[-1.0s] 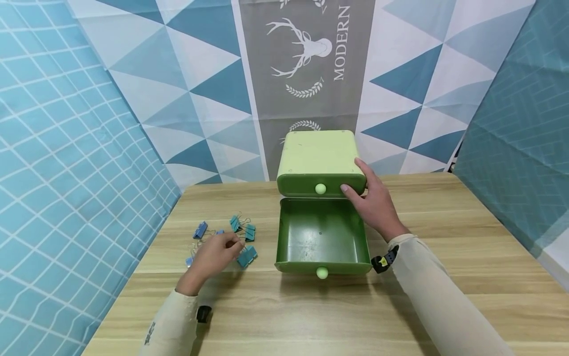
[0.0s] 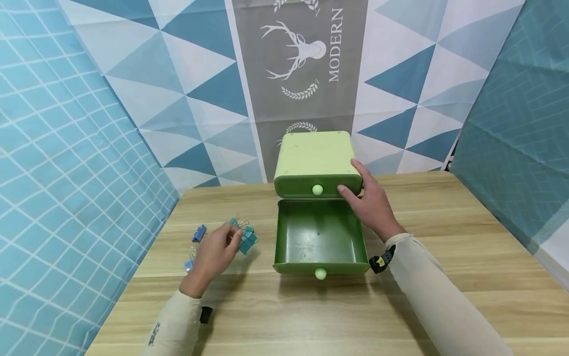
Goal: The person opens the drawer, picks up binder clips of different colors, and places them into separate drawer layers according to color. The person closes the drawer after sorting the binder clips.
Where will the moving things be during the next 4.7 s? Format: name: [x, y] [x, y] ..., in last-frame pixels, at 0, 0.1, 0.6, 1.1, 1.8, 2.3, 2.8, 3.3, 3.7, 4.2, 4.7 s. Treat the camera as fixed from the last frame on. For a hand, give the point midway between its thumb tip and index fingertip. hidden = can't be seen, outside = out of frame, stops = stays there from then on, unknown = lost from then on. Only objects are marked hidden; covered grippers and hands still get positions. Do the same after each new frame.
large teal binder clip: [248, 242] [248, 241] [250, 238] [253, 238] [277, 234] [290, 235] [301, 243] [309, 244] [320, 248] [330, 251] [335, 252]
left hand: [234, 236] [234, 235] [234, 231] [235, 230] [259, 225] [275, 228] [287, 236] [299, 239] [310, 246] [323, 248] [327, 248]

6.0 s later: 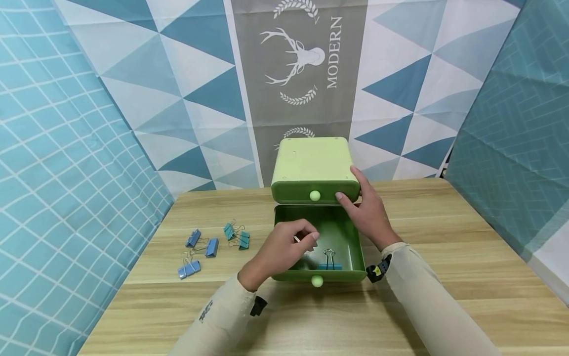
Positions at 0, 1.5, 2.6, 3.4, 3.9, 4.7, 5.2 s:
left hand: [313, 240] [273, 236] [239, 233] [226, 233] [221, 232] [225, 232] [227, 235]

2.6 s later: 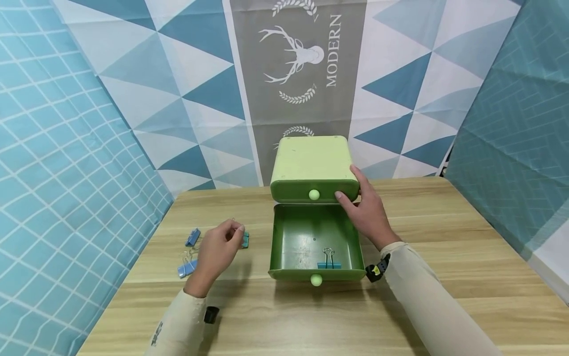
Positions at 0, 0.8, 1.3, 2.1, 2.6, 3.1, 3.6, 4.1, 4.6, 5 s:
left hand: [238, 232] [225, 232] [220, 231] [224, 231] [226, 234] [229, 238] stops

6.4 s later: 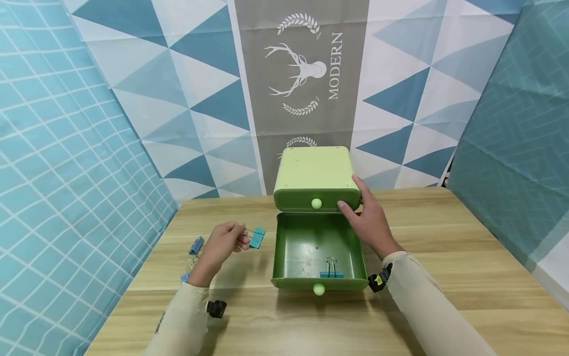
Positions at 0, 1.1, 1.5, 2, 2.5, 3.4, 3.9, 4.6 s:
teal binder clip: [257, 238] [285, 237] [299, 240] [320, 245] [331, 248] [340, 264] stops
left hand: [240, 231] [270, 228] [285, 233] [310, 240] [324, 242] [334, 245] [331, 240] [301, 229]

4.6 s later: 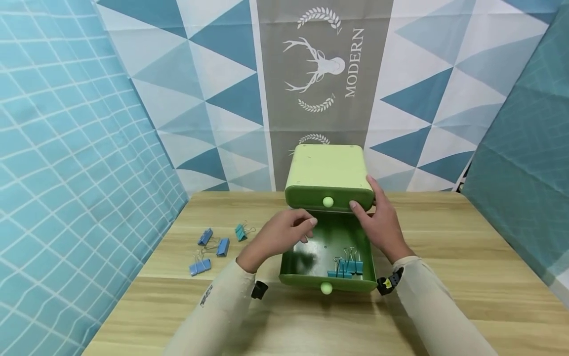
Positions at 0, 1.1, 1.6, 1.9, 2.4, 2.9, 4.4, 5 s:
teal binder clip: [240, 232] hidden hidden hidden hidden hidden [250, 233] [252, 234]
left hand: [312, 227] [274, 228] [258, 229] [252, 230] [236, 222] [239, 223] [239, 235] [237, 235]

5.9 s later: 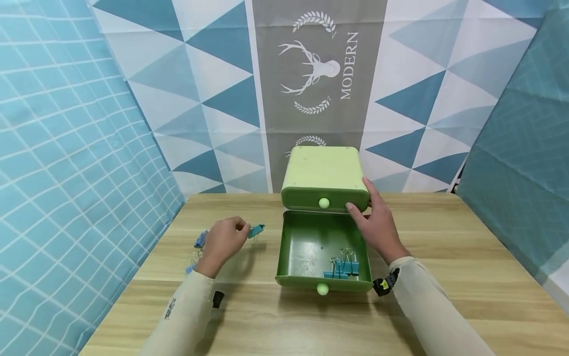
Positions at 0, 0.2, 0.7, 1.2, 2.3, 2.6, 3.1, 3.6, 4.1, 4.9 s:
teal binder clip: [255, 231] [258, 231] [266, 227] [276, 228] [312, 243] [316, 247] [322, 251] [322, 260] [328, 260] [328, 265]
left hand: [243, 230] [246, 230] [255, 228] [263, 229] [301, 244] [306, 247] [312, 251] [316, 255] [319, 262] [329, 273]

